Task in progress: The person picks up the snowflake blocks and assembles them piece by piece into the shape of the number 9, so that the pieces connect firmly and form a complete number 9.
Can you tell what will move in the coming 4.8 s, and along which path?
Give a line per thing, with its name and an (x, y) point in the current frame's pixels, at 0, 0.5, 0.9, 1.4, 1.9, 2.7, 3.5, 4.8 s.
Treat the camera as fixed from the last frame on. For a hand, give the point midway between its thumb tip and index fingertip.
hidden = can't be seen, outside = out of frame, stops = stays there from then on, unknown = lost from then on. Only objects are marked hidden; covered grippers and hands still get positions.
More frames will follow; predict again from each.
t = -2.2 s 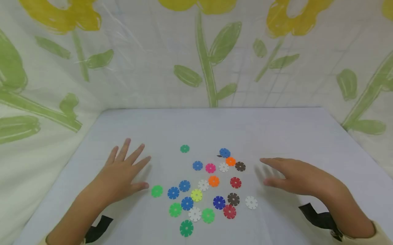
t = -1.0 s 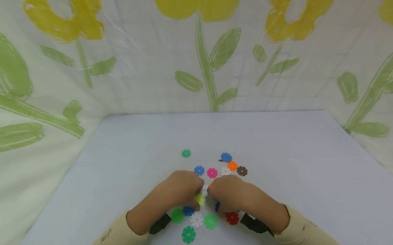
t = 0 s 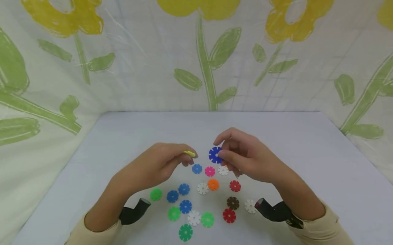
yellow snowflake block: (190, 154) (197, 161) (198, 162) (198, 161) (199, 162) (199, 162) (198, 156) (190, 162)
dark blue snowflake block: (216, 154) (212, 163) (211, 162) (210, 160) (210, 161) (209, 162) (209, 159) (202, 163)
left hand: (191, 162) (196, 169) (197, 168) (195, 163) (196, 164) (199, 169) (185, 166) (203, 167)
right hand: (214, 154) (210, 157) (211, 157) (212, 156) (212, 156) (210, 157) (211, 154) (205, 174)

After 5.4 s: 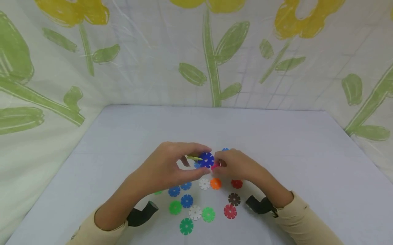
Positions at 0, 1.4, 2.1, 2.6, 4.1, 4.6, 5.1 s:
yellow snowflake block: (195, 158) (196, 159) (195, 162) (195, 160) (185, 160) (181, 159) (180, 161)
dark blue snowflake block: (206, 160) (203, 165) (201, 168) (202, 167) (191, 157) stops
pink snowflake block: (216, 166) (214, 162) (214, 164) (212, 164) (201, 158) stops
orange snowflake block: (216, 183) (216, 183) (216, 183) (216, 183) (214, 182) (215, 164) (215, 153)
left hand: (207, 163) (203, 164) (200, 170) (201, 169) (202, 162) (199, 161) (204, 161)
right hand: (212, 171) (212, 168) (211, 166) (209, 168) (212, 184) (211, 170) (211, 160)

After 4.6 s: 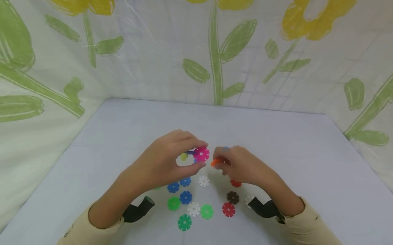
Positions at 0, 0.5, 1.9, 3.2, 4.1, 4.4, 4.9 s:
yellow snowflake block: (184, 157) (184, 159) hidden (181, 167) (195, 177) (196, 183) (199, 190)
dark blue snowflake block: (191, 152) (194, 153) hidden (186, 160) (190, 166) (191, 172) (193, 178)
pink snowflake block: (201, 154) (204, 154) (204, 158) hidden (194, 157) (195, 163) (198, 168)
orange snowflake block: (216, 163) (219, 151) (216, 157) (202, 147) (201, 147) (202, 151) (204, 156)
orange snowflake block: hidden hidden hidden (232, 159) (230, 155) (222, 144) (215, 152)
left hand: (202, 159) (208, 160) (210, 160) (197, 147) (197, 146) (198, 150) (199, 155)
right hand: (213, 168) (214, 159) (211, 168) (228, 160) (229, 157) (219, 150) (213, 156)

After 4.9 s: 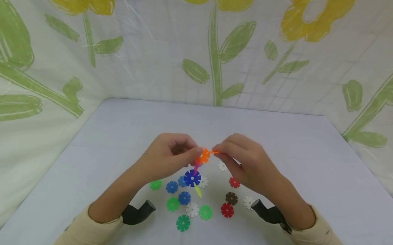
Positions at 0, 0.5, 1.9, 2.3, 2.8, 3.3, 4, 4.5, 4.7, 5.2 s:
yellow snowflake block: (198, 190) (198, 190) (194, 183) (192, 176) (170, 174) hidden hidden hidden hidden hidden
dark blue snowflake block: (192, 178) (193, 179) (189, 171) (186, 165) (175, 162) hidden hidden hidden hidden hidden
pink snowflake block: (196, 168) (197, 169) (193, 165) (189, 159) (182, 155) (176, 151) (182, 158) (185, 161) (186, 161) (187, 163)
orange snowflake block: (203, 156) (205, 157) (200, 155) (196, 147) (190, 145) (186, 142) (192, 150) (195, 152) (195, 153) (195, 155)
orange snowflake block: (214, 152) (212, 155) (211, 151) (207, 143) (201, 144) (199, 144) (205, 153) (206, 155) stops
brown snowflake block: (232, 198) (232, 198) (232, 198) (232, 198) (229, 197) (216, 159) (219, 154) stops
left hand: (198, 155) (199, 159) (195, 155) (191, 144) (189, 141) (196, 146) (204, 156) (205, 158) stops
right hand: (212, 156) (213, 157) (218, 156) (232, 190) (227, 198) (214, 166) (216, 159) (215, 160) (215, 161) (213, 162)

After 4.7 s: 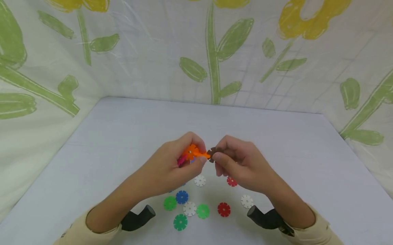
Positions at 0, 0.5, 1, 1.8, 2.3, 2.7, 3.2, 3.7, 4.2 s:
yellow snowflake block: hidden hidden (183, 189) (189, 174) (199, 174) (198, 172) (194, 171) (189, 169) (184, 167)
dark blue snowflake block: hidden hidden hidden (188, 168) (196, 169) (190, 169) (183, 169) hidden hidden
pink snowflake block: (182, 161) (183, 162) hidden hidden (192, 169) hidden hidden hidden hidden
orange snowflake block: (191, 152) (191, 154) (190, 156) (182, 151) (188, 158) (187, 160) (185, 164) (193, 162) (187, 159)
orange snowflake block: (202, 154) (201, 156) (202, 154) (188, 147) (189, 152) (191, 156) (192, 162) (198, 157) (193, 154)
brown snowflake block: (213, 154) (213, 156) (215, 151) (206, 146) (211, 153) (210, 159) (206, 162) (207, 158) (203, 155)
brown snowflake block: (238, 167) (238, 167) (238, 167) (236, 161) (224, 154) (218, 161) (216, 164) (216, 160) (213, 156)
left hand: (201, 158) (202, 159) (205, 155) (201, 148) (204, 154) (202, 161) (201, 163) (212, 165) (212, 160)
right hand: (211, 160) (209, 162) (224, 151) (232, 163) (221, 154) (217, 162) (213, 165) (215, 157) (215, 150)

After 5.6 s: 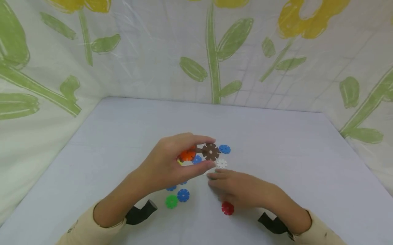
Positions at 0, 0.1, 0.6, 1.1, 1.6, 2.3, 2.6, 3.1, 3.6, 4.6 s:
yellow snowflake block: (180, 162) (180, 162) (181, 160) hidden hidden hidden hidden hidden (196, 177) (191, 173)
orange snowflake block: (185, 156) (185, 156) (186, 155) (186, 155) (185, 155) (190, 162) (191, 162) (186, 157) (184, 160) hidden
orange snowflake block: (192, 153) (191, 153) (192, 153) (192, 153) (190, 153) (196, 160) (197, 161) (190, 155) (188, 157) (180, 158)
brown snowflake block: (211, 152) (210, 152) (210, 151) (210, 152) (209, 150) (213, 159) (213, 159) (208, 151) (203, 145) hidden
white snowflake block: (192, 206) (192, 206) (192, 206) (223, 176) (223, 151) (226, 159) (226, 159) (221, 152) (215, 144) (211, 152)
right hand: (212, 191) (216, 184) (212, 172) (220, 178) (215, 161) (223, 170) (219, 168) (218, 158) (222, 163) (223, 167)

